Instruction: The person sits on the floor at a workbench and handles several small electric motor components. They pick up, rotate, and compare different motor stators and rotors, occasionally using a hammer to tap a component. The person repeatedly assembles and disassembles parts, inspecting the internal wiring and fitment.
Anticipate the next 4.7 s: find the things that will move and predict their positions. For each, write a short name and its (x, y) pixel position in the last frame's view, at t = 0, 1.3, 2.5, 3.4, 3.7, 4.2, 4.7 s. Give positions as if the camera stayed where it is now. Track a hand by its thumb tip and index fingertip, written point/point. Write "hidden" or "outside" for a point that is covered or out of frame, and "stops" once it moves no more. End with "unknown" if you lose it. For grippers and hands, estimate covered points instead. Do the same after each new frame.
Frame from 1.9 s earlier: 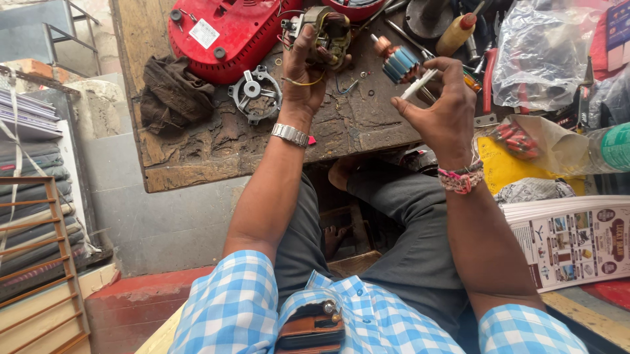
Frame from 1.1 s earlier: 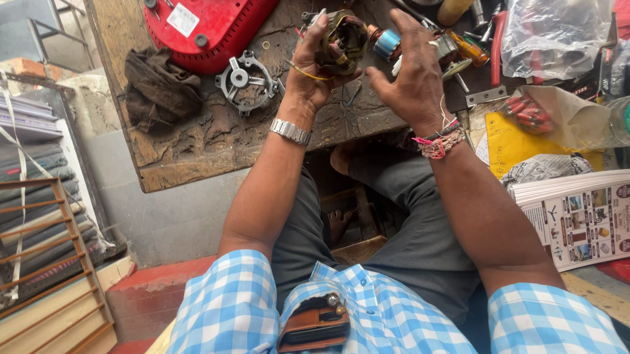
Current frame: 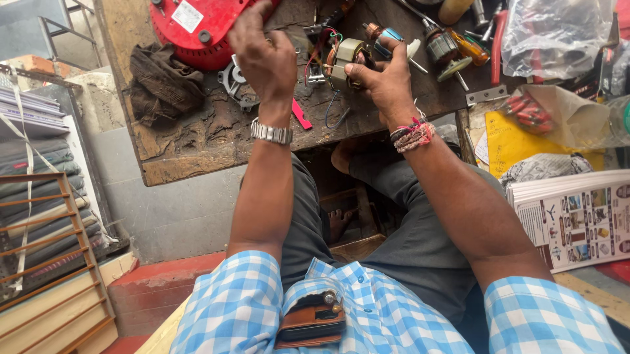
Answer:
motor stator with coloured wires: (349, 62) (361, 75) (355, 78) stops
left hand: (270, 29)/(267, 1) (338, 44)/(329, 12) (356, 108)/(361, 41) (354, 112)/(362, 38) (352, 107)/(363, 43) stops
right hand: (349, 71)/(380, 41) (363, 76)/(380, 56) (412, 65)/(411, 60) (386, 132)/(379, 83) (382, 130)/(375, 79) (396, 105)/(400, 90) (503, 26)/(509, 17)

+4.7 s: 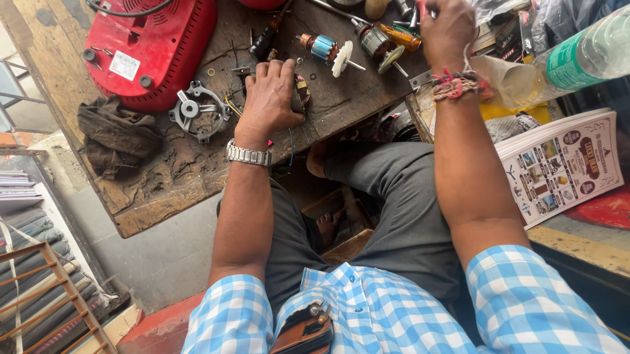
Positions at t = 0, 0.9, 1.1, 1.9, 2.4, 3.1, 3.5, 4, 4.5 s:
steel cylindrical rod: hidden (408, 2) (424, 33) (315, 95) (319, 99) (323, 102) stops
red-handled pliers: (425, 12) (425, 12) (425, 12) (425, 12) (425, 12) (425, 31) (415, 32) (382, 75) (326, 151)
left hand: (299, 121)/(290, 57) (292, 122)/(294, 61) (286, 114)/(300, 63) (298, 121)/(300, 66) (306, 114)/(313, 74) (304, 112)/(307, 84) (304, 110)/(306, 88) (299, 95)/(307, 94) (299, 92)/(306, 90)
right hand: (423, 13)/(426, 3) (424, 2)/(419, 11) (419, 56)/(413, 41) (327, 105)/(331, 93) (330, 111)/(330, 91) (412, 44)/(438, 27) (410, 45)/(436, 27) (434, 18)/(440, 15) (355, 151)/(345, 158)

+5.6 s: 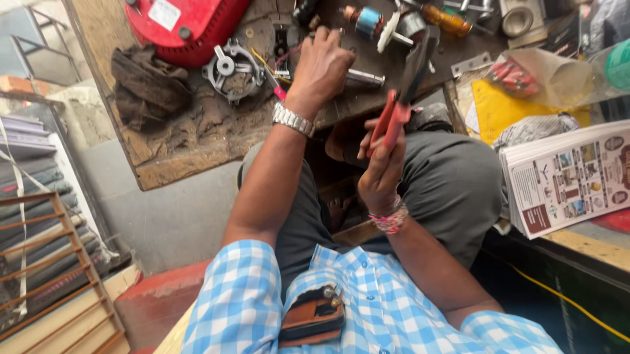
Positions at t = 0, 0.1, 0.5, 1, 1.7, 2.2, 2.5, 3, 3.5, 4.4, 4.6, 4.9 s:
motor stator with coloured wires: (328, 67) (330, 67) (321, 65) (325, 68) (324, 67) (327, 62) (329, 45) (326, 70) (330, 88) (326, 63) (328, 62) (322, 61)
steel cylindrical rod: (362, 77) (361, 79) (355, 75) (359, 75) (376, 79) (399, 52) (450, 18) (419, 26) (383, 61) (347, 64) (350, 65) (358, 65)
red-handled pliers: (401, 101) (365, 103) (503, 3) (493, 12) (493, 12) (493, 12) (493, 12) (493, 12) (493, 12) (493, 12) (493, 12) (484, 9)
left hand: (339, 65)/(345, 67) (339, 66)/(345, 67) (332, 74)/(340, 63) (323, 96)/(347, 27) (315, 88)/(339, 32) (321, 85)/(340, 28) (332, 63)/(334, 1) (329, 92)/(332, 38) (336, 114)/(340, 55) (336, 84)/(346, 41) (337, 76)/(345, 46) (338, 71)/(341, 51)
right hand: (382, 154)/(375, 148) (359, 123)/(353, 132) (484, 28)/(486, 38) (429, 37)/(444, 17) (386, 100)/(394, 89) (398, 73)/(411, 63) (438, 39)/(453, 32) (410, 50)/(426, 44) (385, 81)/(400, 71) (361, 63)/(358, 56) (359, 68)/(358, 55) (440, 21)/(465, 1)

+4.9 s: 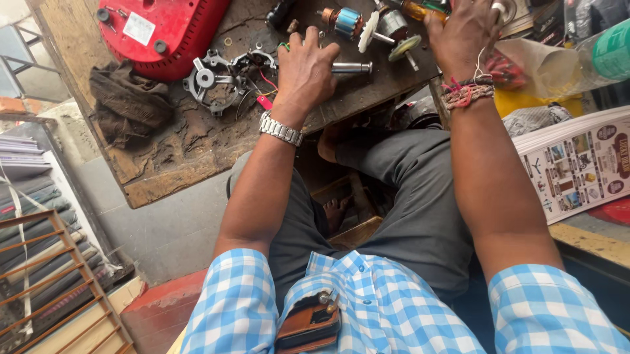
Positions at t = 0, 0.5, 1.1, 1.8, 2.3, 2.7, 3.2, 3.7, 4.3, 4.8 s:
steel cylindrical rod: (349, 68) (350, 68) (347, 71) (347, 74) (345, 70) (343, 66) (346, 73) (347, 65) outside outside
red-handled pliers: (475, 8) (466, 1) (526, 14) (379, 101) (387, 103) (386, 97) (466, 12) outside stops
left hand: (330, 74)/(332, 54) (326, 68)/(333, 55) (326, 67)/(333, 57) (327, 67)/(334, 58) (328, 64)/(334, 55) (325, 62)/(332, 52) (325, 76)/(329, 63) (322, 95)/(335, 22) (310, 91)/(324, 24) (316, 96)/(318, 27)
right hand: (433, 18)/outside outside (551, 1)/(501, 9) (379, 123)/(382, 97) (383, 143)/(390, 99) (381, 136)/(385, 97) (455, 39)/(479, 17) (370, 63)/(363, 52) (455, 37)/(462, 32) (377, 50)/outside

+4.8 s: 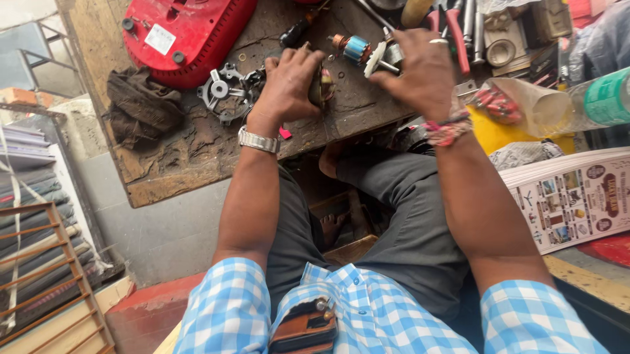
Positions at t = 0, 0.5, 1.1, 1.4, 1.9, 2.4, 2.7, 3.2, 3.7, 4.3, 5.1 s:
motor stator with coloured wires: (315, 85) (301, 51) (320, 62) (319, 64) (319, 64) (319, 65) (319, 65) (296, 39) (335, 42) (307, 41) (287, 32)
blue rotor with white fan: (357, 50) (350, 47) (364, 67) (353, 68) (339, 65) (336, 66) (337, 66) (379, 50) hidden hidden (356, 59)
left hand: (316, 115)/(321, 54) (321, 86)/(287, 17) (324, 82)/(318, 25) (328, 83)/(319, 26) (329, 89)/(322, 28) (328, 90)/(322, 29) (327, 89)/(321, 29) (307, 63)/(277, 9) (335, 67)/(337, 23) (280, 43)/(304, 26) (264, 40)/(285, 19)
right hand: (375, 78)/(400, 30) (359, 69)/(364, 37) (371, 94)/(385, 50) (363, 95)/(368, 52) (350, 90)/(353, 50) (346, 92)/(347, 52) (349, 90)/(351, 49) (376, 74)/(396, 36) (318, 82)/(347, 4) (324, 91)/(344, 10) (365, 93)/(379, 48)

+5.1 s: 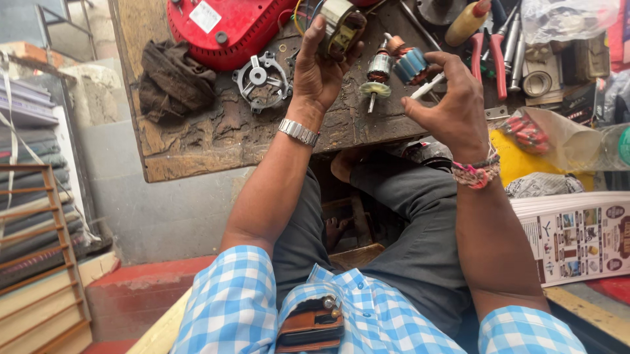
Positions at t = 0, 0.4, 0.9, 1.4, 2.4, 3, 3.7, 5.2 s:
motor stator with coloured wires: (340, 28) (349, 31) (358, 36) (358, 35) (360, 36) (361, 36) (355, 30) (320, 31)
blue rotor with white fan: (411, 66) (380, 74) (374, 63) (373, 62) (369, 62) (370, 61) (366, 46) (333, 42)
left hand: (319, 31)/(338, 14) (327, 31)/(350, 18) (335, 38)/(359, 30) (338, 36)/(356, 22) (342, 41)/(345, 11) (344, 39)/(352, 12) (345, 41)/(345, 10) (335, 47)/(287, 1)
right hand: (406, 101)/(430, 59) (378, 111)/(397, 64) (369, 101)/(393, 54) (367, 99)/(392, 53) (366, 99)/(389, 54) (361, 98)/(392, 52) (357, 84)/(398, 40) (363, 89)/(395, 49)

